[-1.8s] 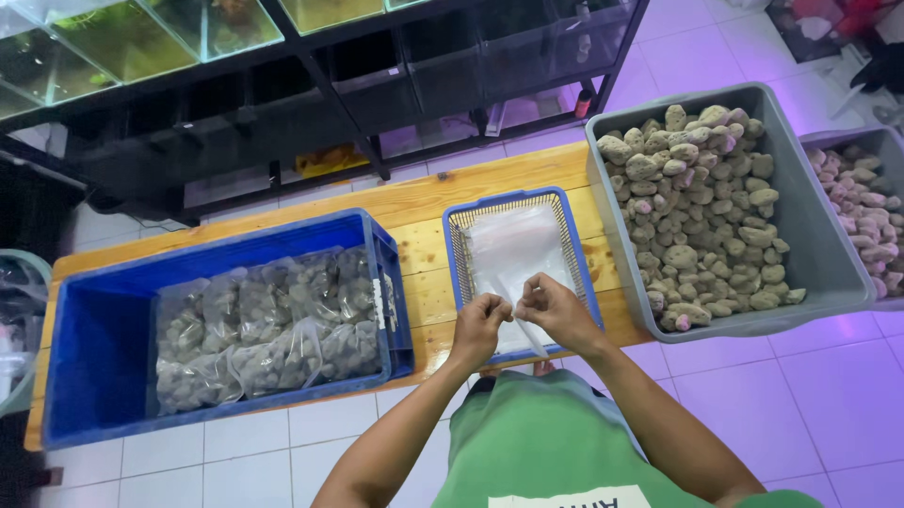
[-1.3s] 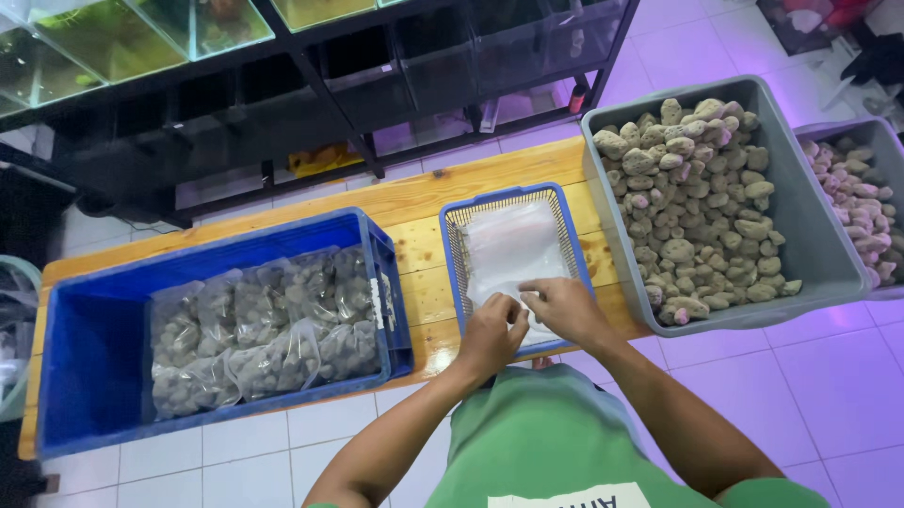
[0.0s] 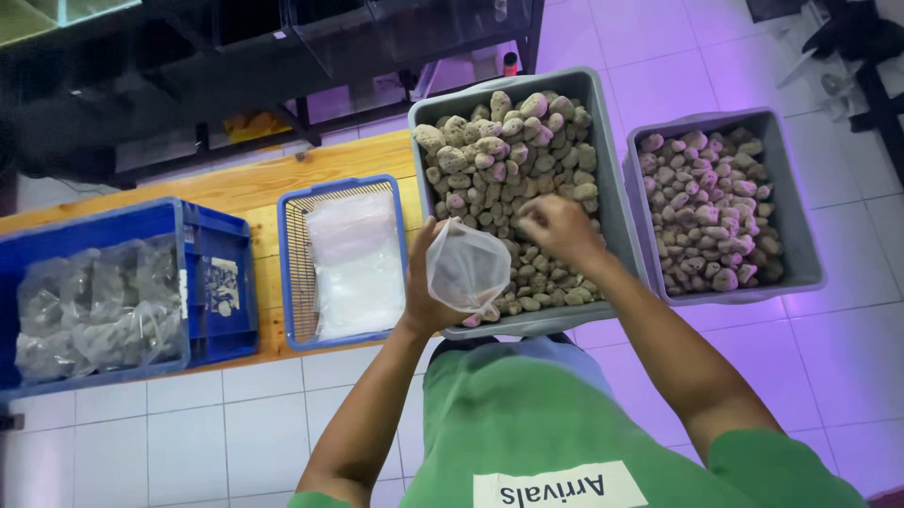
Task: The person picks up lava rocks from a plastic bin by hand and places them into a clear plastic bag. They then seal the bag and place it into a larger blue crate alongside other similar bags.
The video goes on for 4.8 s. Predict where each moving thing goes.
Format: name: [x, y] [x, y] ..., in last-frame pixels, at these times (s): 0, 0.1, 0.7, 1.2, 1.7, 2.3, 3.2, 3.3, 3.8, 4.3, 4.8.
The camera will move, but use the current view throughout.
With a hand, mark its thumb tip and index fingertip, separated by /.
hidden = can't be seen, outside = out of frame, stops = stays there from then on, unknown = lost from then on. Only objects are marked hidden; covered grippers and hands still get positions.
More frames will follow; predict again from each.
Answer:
clear plastic bag: [468, 267] [464, 267] [458, 255] [453, 254] [445, 255] [450, 259] stops
large gray lava rock: hidden hidden [483, 229] [450, 265] [443, 265] [444, 281] stops
left hand: [498, 301]/[429, 218] [493, 302]/[424, 218] [491, 286]/[432, 201] [479, 286]/[419, 205] [473, 289]/[410, 208] [479, 299]/[424, 209] [474, 296]/[414, 214] [475, 298]/[417, 213] [476, 288]/[420, 211] stops
right hand: [522, 219]/[520, 214] [505, 261]/[502, 247] [467, 248]/[463, 209] [530, 232]/[532, 220] [536, 249]/[548, 233] [492, 215]/[491, 201] [549, 262]/[546, 253] [538, 253]/[542, 245] [509, 185]/[511, 183] [546, 268]/[534, 257] [524, 229]/[518, 209]

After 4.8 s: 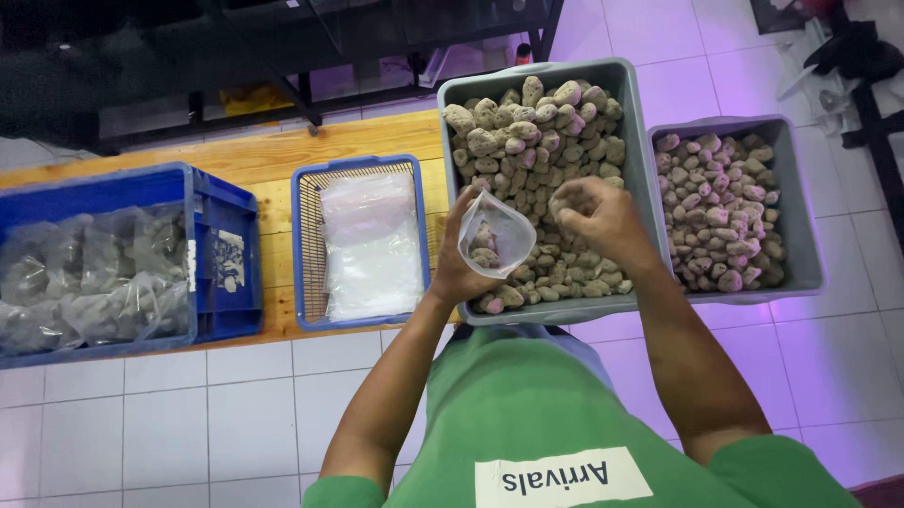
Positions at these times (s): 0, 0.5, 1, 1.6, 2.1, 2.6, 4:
clear plastic bag: [494, 237] [487, 235] [483, 237] [488, 240] [472, 227] [475, 228] [486, 237]
rounded beige lava rock: hidden hidden hidden [519, 207] [465, 246] hidden hidden
left hand: [522, 270]/[468, 184] [514, 270]/[459, 186] [509, 273]/[452, 188] [520, 274]/[467, 183] [503, 261]/[443, 173] [499, 266]/[442, 178] [506, 274]/[456, 186]
right hand: [562, 213]/[556, 192] [544, 189]/[542, 175] [535, 262]/[524, 254] [495, 229]/[498, 188] [484, 310]/[488, 278] [535, 273]/[539, 260] [523, 287]/[513, 265]

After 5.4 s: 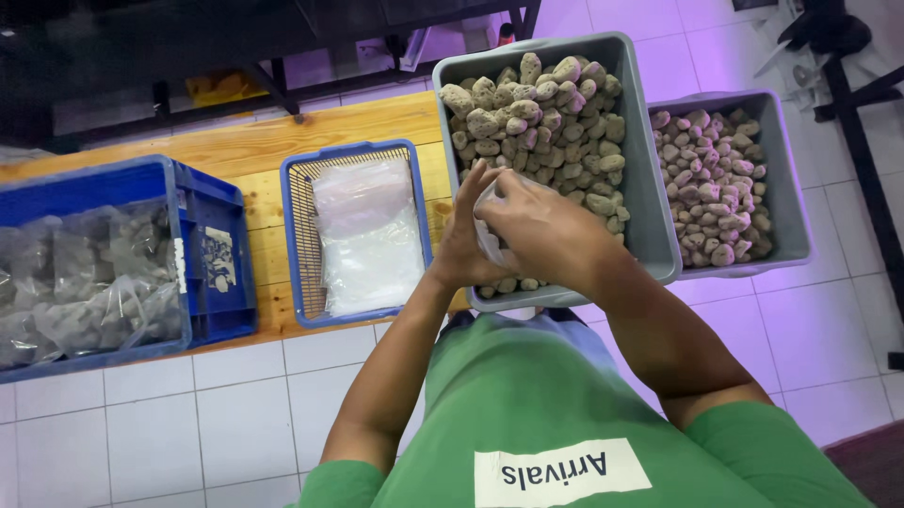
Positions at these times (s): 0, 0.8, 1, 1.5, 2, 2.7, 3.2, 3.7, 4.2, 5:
clear plastic bag: [493, 233] [552, 222] [556, 226] [556, 228] [552, 225] [548, 230] stops
left hand: [532, 267]/[479, 162] [568, 252]/[524, 179] [571, 259]/[529, 179] [567, 259]/[533, 180] [527, 219]/[529, 207] [529, 218]/[528, 191] [542, 229]/[516, 236] [575, 283]/[542, 187] [560, 270]/[525, 190] [561, 265]/[524, 187]
right hand: [510, 251]/[499, 228] [589, 165]/[587, 156] [592, 210]/[594, 198] [570, 205]/[578, 164] [585, 200]/[579, 192] [604, 186]/[600, 172] [574, 196]/[576, 166] [595, 205]/[594, 181] [583, 193]/[591, 176] [570, 196]/[580, 171]

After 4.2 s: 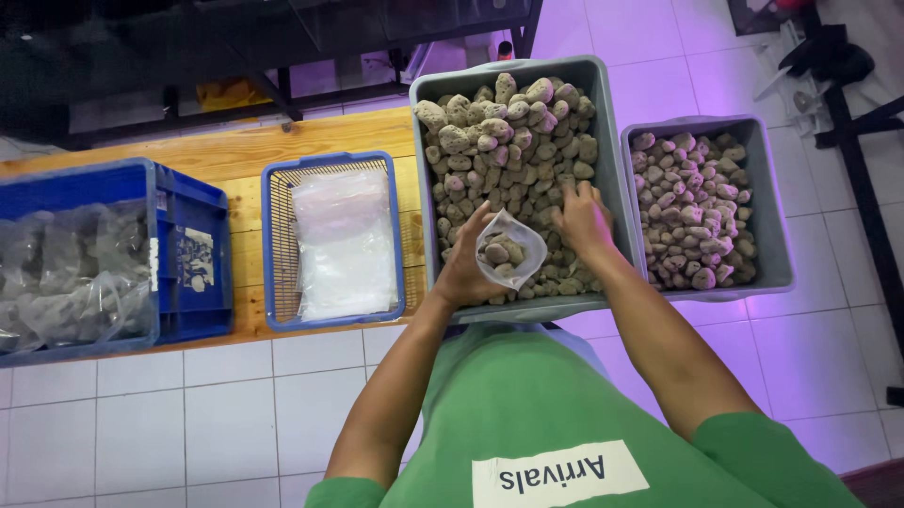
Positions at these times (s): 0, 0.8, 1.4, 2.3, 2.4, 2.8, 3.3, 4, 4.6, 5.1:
right hand: [557, 209]/[566, 193] [543, 211]/[554, 187] [540, 197]/[549, 193] [548, 228]/[541, 204] [544, 229]/[538, 200] [555, 194]/[557, 156] [567, 203]/[568, 191] [554, 200]/[552, 179] [567, 245]/[569, 240] [556, 223]/[571, 210]

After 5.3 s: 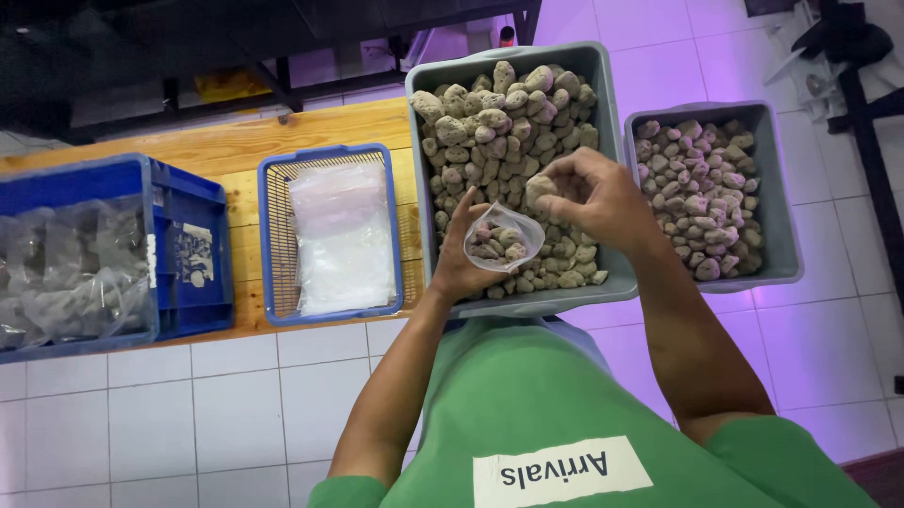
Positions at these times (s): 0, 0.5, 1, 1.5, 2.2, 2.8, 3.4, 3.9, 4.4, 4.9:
right hand: [539, 206]/[544, 178] [529, 234]/[527, 216] [518, 260]/[522, 247] [525, 248]/[531, 249] [533, 243]/[535, 246] [506, 225]/[512, 199] [524, 186]/[523, 182] [538, 261]/[542, 255] [560, 249]/[554, 243] [527, 180]/[526, 172]

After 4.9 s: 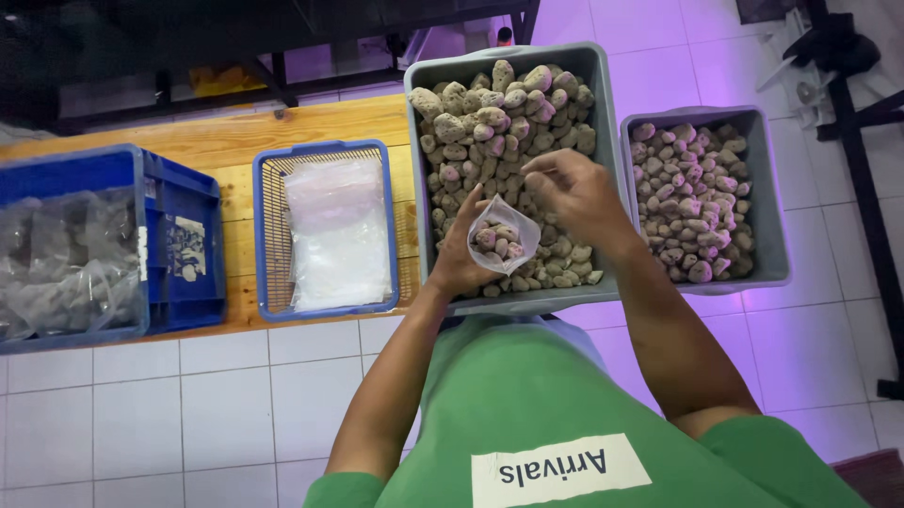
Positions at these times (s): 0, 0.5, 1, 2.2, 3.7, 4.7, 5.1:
right hand: [527, 178]/[526, 170] [548, 239]/[551, 224] [530, 233]/[532, 187] [538, 231]/[536, 231] [547, 194]/[549, 165] [519, 273]/[527, 260] [547, 225]/[550, 203]

